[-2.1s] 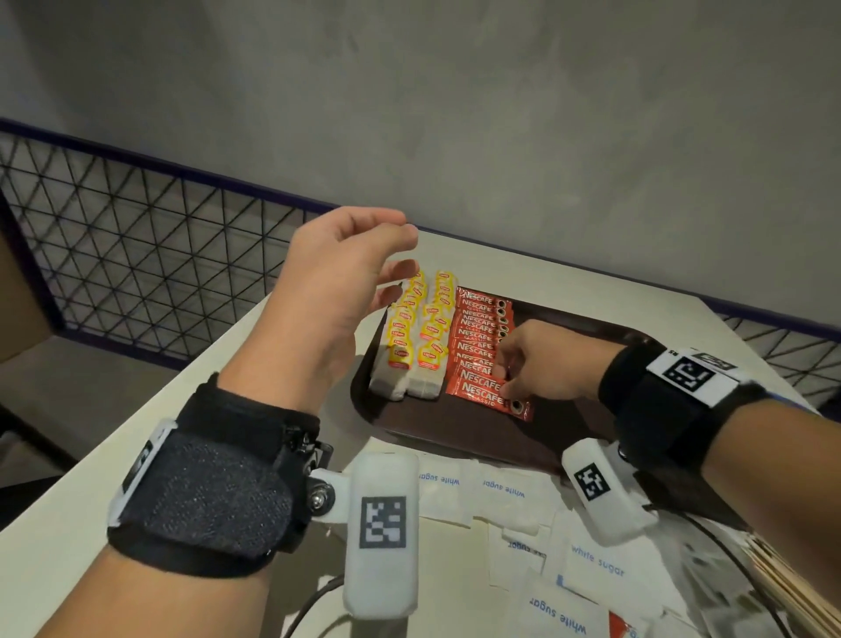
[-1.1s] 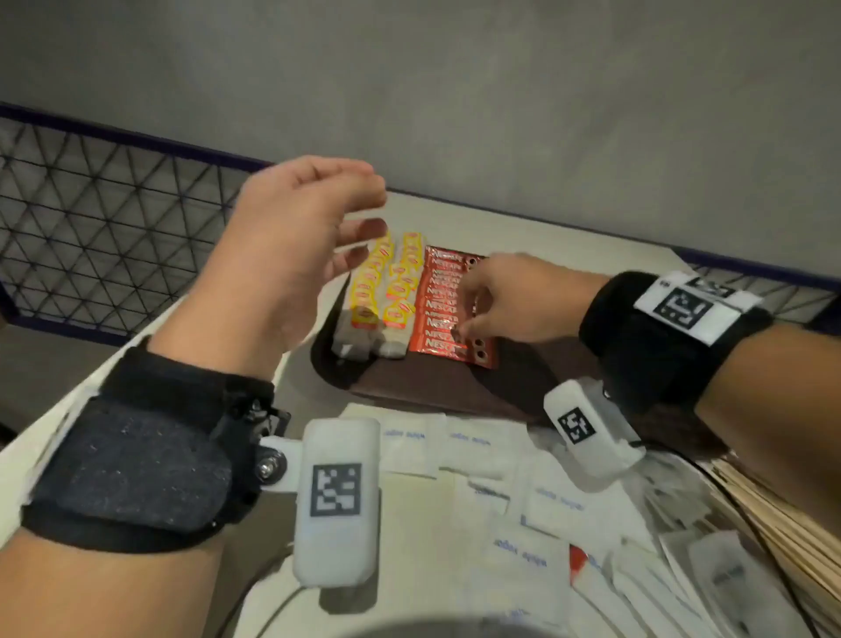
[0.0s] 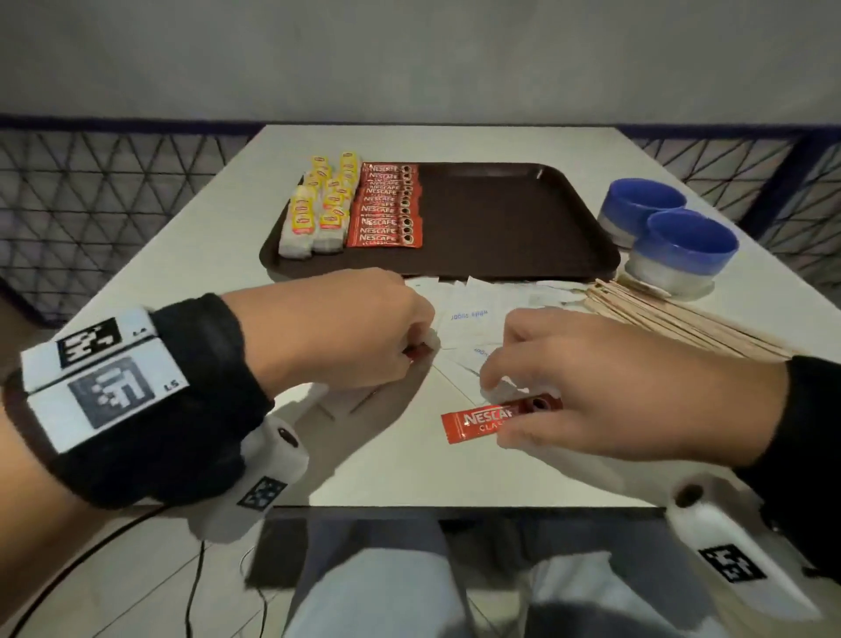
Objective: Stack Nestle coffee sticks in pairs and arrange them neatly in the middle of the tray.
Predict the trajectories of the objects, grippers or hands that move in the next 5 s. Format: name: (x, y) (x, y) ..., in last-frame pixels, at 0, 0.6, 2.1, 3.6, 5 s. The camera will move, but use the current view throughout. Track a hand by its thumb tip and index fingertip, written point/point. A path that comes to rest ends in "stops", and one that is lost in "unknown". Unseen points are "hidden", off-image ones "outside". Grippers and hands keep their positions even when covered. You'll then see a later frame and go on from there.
red Nescafe coffee stick: (501, 417) (506, 362) (619, 343) (407, 89) (381, 157)
red Nescafe coffee stick: (417, 353) (410, 345) (600, 327) (335, 131) (377, 173)
left hand: (413, 354)/(412, 347) (438, 310)/(417, 332) (496, 389)/(528, 339) (328, 109)/(347, 97) (370, 170)/(372, 154)
right hand: (487, 434)/(479, 396) (496, 385)/(508, 360) (616, 330)/(582, 352) (410, 104)/(398, 121) (397, 177)/(401, 143)

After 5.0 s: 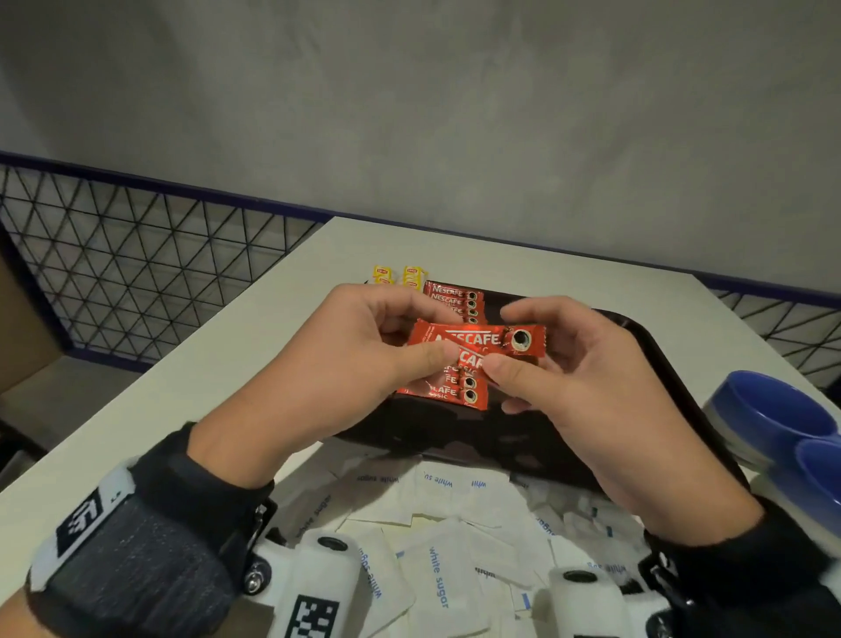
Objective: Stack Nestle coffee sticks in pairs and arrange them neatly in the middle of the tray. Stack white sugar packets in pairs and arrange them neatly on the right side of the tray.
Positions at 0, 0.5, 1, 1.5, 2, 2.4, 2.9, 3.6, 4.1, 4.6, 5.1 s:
red Nescafe coffee stick: (476, 339) (445, 348) (440, 411) (444, 417) (440, 416) (437, 412) stops
red Nescafe coffee stick: (467, 357) (447, 361) (436, 399) (437, 400) (431, 403) (429, 400) (433, 398) (440, 396) stops
pair of white sugar packets: hidden hidden hidden hidden hidden hidden hidden outside (560, 482) (593, 389) (598, 372)
left hand: (459, 353)/(462, 326) (433, 343)/(434, 307) (328, 248)/(330, 238) (328, 245)/(333, 240) (331, 246)/(337, 243) (331, 250)/(335, 247) (299, 456)/(294, 443) (332, 582)/(293, 592) (368, 543)/(313, 555) (520, 359)/(534, 378) (545, 404)/(555, 336)
right hand: (489, 362)/(500, 319) (440, 361)/(446, 355) (425, 413)/(436, 395) (436, 395)/(436, 385) (427, 407)/(433, 398) (426, 420)/(433, 397) (371, 493)/(383, 479) (433, 601)/(449, 627) (546, 460)/(514, 436) (578, 382)/(553, 363) (582, 379)/(561, 370)

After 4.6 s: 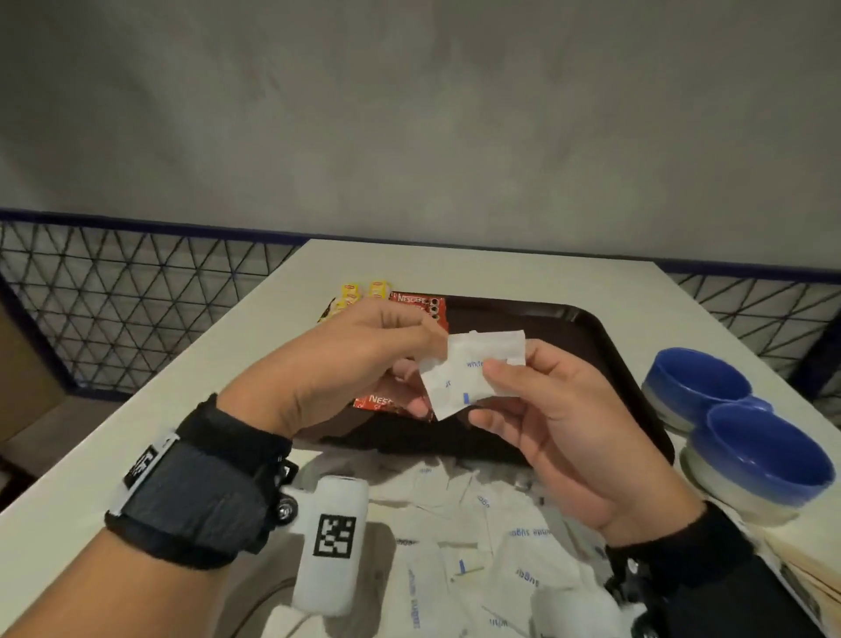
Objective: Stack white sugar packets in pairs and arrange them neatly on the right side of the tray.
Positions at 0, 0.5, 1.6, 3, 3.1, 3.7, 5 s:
pair of white sugar packets: (472, 371) (489, 362) (495, 350) (472, 306) (470, 305) (462, 294) (462, 294)
left hand: (443, 354)/(453, 369) (467, 391)/(474, 331) (467, 356)/(466, 342) (330, 277)/(331, 285) (331, 278)/(331, 287) (251, 256)/(244, 261) (413, 332)/(427, 321)
right hand: (489, 369)/(474, 355) (494, 366)/(483, 360) (498, 367)/(492, 343) (472, 314)/(479, 287) (470, 312)/(474, 285) (341, 445)/(356, 430) (442, 357)/(417, 358)

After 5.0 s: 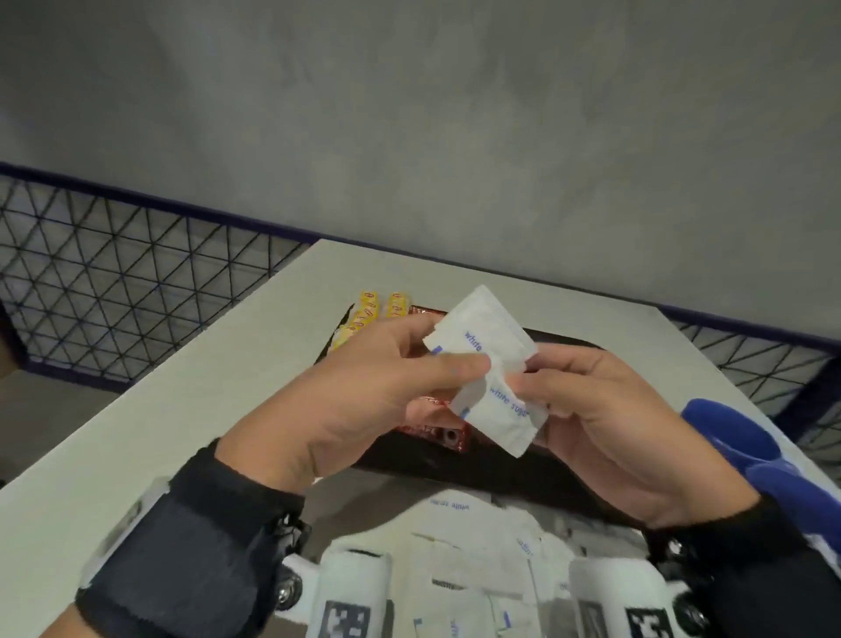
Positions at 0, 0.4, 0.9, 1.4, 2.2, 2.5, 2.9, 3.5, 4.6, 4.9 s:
pair of white sugar packets: (501, 405) (518, 411) (532, 394) (541, 385) (522, 392) (539, 329) (500, 335) (491, 343) stops
white sugar packet: (478, 335) (495, 347) (496, 354) (507, 360) (502, 340) (403, 288) (380, 283) (386, 295) (435, 319) (446, 322)
white sugar packet: hidden hidden hidden hidden hidden hidden hidden hidden (459, 524) (459, 556)
left hand: (485, 360)/(490, 348) (499, 379)/(500, 361) (515, 369)/(518, 359) (517, 379)/(528, 371) (478, 348)/(503, 357) (381, 290)/(402, 294) (359, 287)/(383, 294) (360, 292)/(384, 302) (419, 334)/(426, 321) (427, 331)/(434, 321)
right hand: (510, 389)/(480, 387) (527, 405)/(514, 384) (554, 397)/(539, 367) (559, 386)/(541, 390) (535, 403)/(535, 386) (548, 335)/(548, 337) (509, 336)/(507, 334) (487, 344)/(505, 312) (442, 568)/(461, 517) (456, 547)/(487, 576)

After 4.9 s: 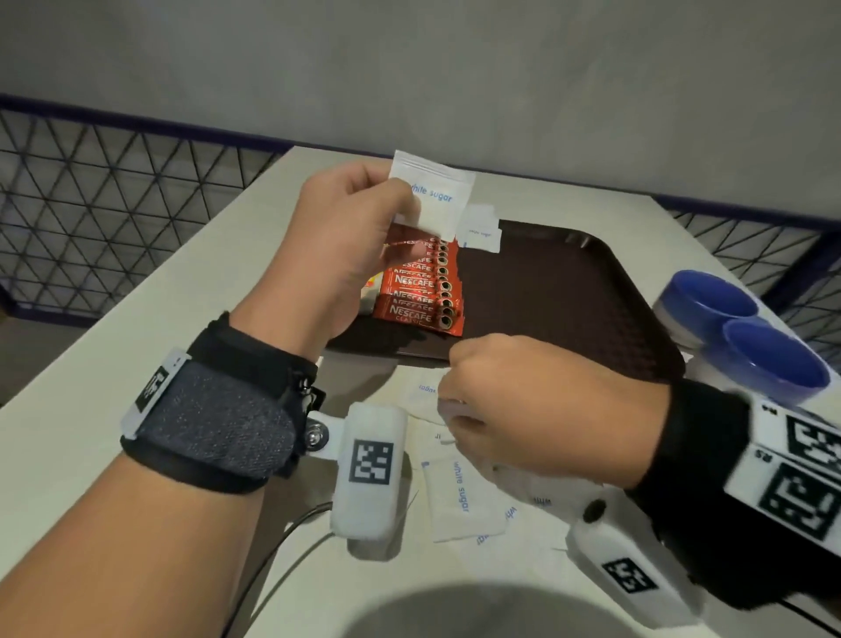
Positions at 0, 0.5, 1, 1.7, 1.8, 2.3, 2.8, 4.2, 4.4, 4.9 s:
white sugar packet: (431, 195) (440, 209) (494, 229) (533, 262) (535, 264) (537, 281) (495, 228) (470, 246) stops
white sugar packet: (457, 412) (470, 417) (532, 237) (532, 271) (535, 271) (534, 289) (498, 232) (470, 250) stops
pair of white sugar packets: hidden hidden hidden hidden hidden hidden (462, 399) (462, 399) (462, 399) (447, 423)
left hand: (412, 207)/(419, 194) (421, 221)/(436, 208) (488, 249)/(497, 232) (517, 278)/(524, 246) (518, 282)/(526, 247) (514, 297)/(530, 263) (419, 204)/(425, 196) (381, 189)/(388, 185) (384, 189)/(392, 187) (392, 187)/(399, 182)
right hand: (454, 406)/(483, 425) (459, 422)/(469, 428) (567, 223)/(546, 232) (567, 252)/(559, 231) (569, 251)/(561, 237) (556, 275)/(542, 276) (513, 224)/(511, 222) (456, 424)/(486, 389) (444, 480)/(477, 421) (466, 424)/(475, 435)

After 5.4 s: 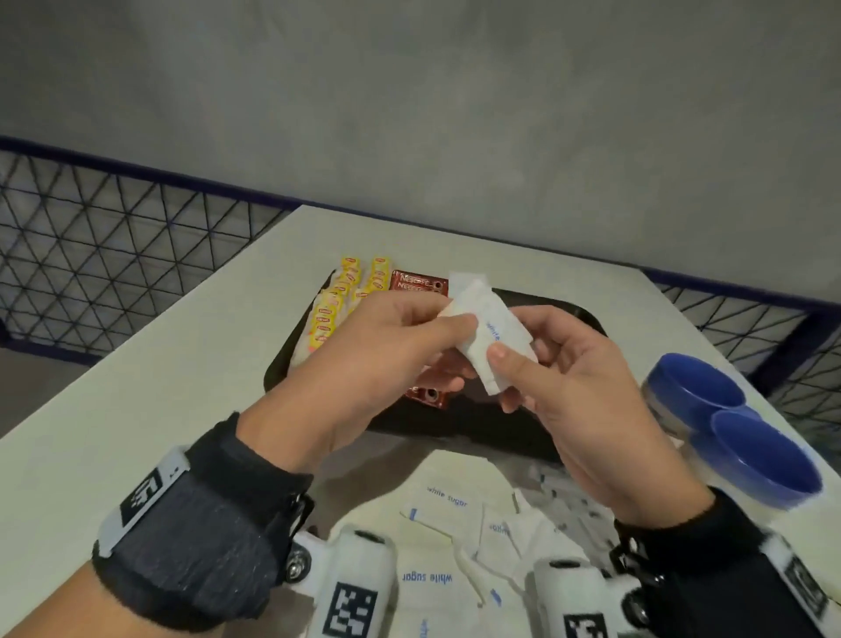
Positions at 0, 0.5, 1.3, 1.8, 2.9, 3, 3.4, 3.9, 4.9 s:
pair of white sugar packets: (489, 337) (517, 342) (529, 336) (511, 336) (512, 338) (514, 348) (501, 300) (481, 323) (472, 323)
left hand: (469, 316)/(489, 328) (488, 344)/(517, 334) (471, 328)/(499, 322) (503, 356)/(508, 326) (506, 359)/(502, 329) (504, 367)/(503, 339) (453, 304)/(443, 283) (387, 259)/(387, 256) (387, 262)/(388, 261)
right hand: (497, 352)/(490, 328) (551, 349)/(526, 335) (569, 344)/(541, 327) (558, 352)/(537, 327) (550, 348)/(539, 325) (535, 362)/(527, 341) (513, 319)/(513, 311) (489, 327)/(487, 319) (470, 325)/(489, 299)

